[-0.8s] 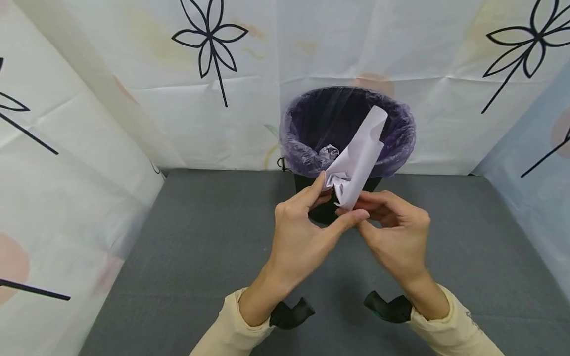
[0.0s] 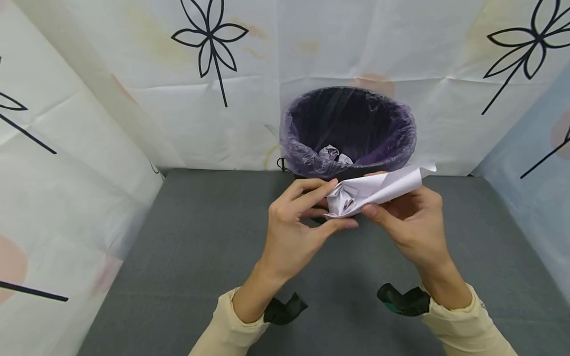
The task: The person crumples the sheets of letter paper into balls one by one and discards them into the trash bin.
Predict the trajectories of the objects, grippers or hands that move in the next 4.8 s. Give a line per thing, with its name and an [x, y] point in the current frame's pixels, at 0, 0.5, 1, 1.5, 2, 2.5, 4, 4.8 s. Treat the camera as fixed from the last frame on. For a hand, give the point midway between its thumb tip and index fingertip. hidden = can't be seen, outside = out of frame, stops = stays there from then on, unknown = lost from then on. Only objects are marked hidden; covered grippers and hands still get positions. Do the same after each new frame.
white sheet of paper: [376, 190] [384, 189] [387, 189] [378, 197] [364, 201] [373, 184] [362, 189] [358, 183]
left hand: [345, 203] [342, 205] [344, 203] [344, 203] [347, 200] [343, 212] [344, 199] [337, 188]
right hand: [366, 192] [374, 192] [370, 189] [358, 198] [355, 194] [369, 188] [359, 192] [352, 200]

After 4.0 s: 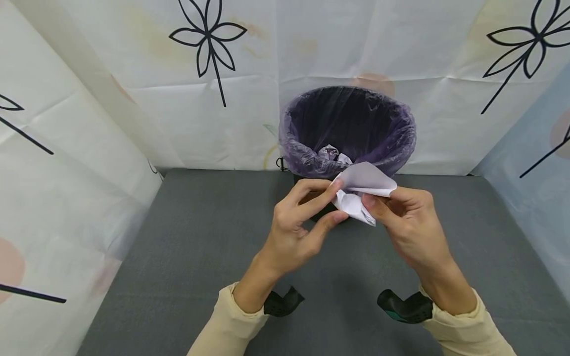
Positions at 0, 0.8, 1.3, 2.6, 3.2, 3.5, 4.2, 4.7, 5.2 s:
white sheet of paper: [362, 190] [358, 184] [360, 191] [356, 177] [355, 175] [359, 187] [354, 179] [353, 193] [348, 195]
left hand: [344, 200] [336, 189] [341, 201] [337, 195] [341, 198] [342, 199] [339, 189] [340, 196] [334, 182]
right hand: [359, 193] [352, 201] [356, 203] [369, 192] [362, 199] [358, 196] [363, 182] [356, 188] [350, 203]

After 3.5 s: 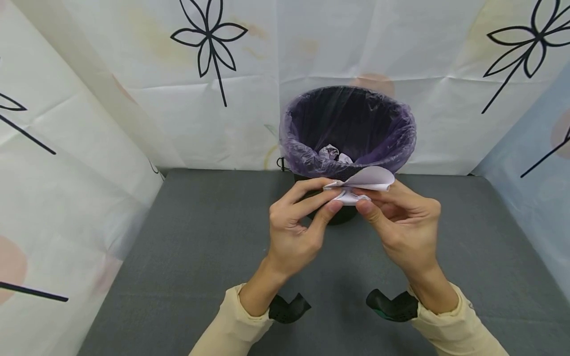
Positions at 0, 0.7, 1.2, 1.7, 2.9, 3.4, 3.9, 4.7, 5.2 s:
white sheet of paper: [359, 186] [354, 178] [353, 193] [347, 194] [346, 204] [347, 209] [350, 212] [349, 184] [351, 164]
left hand: [342, 198] [339, 188] [340, 195] [334, 181] [338, 203] [339, 205] [340, 206] [336, 178] [340, 163]
right hand: [358, 195] [363, 181] [356, 188] [350, 202] [351, 207] [350, 209] [355, 213] [352, 181] [353, 168]

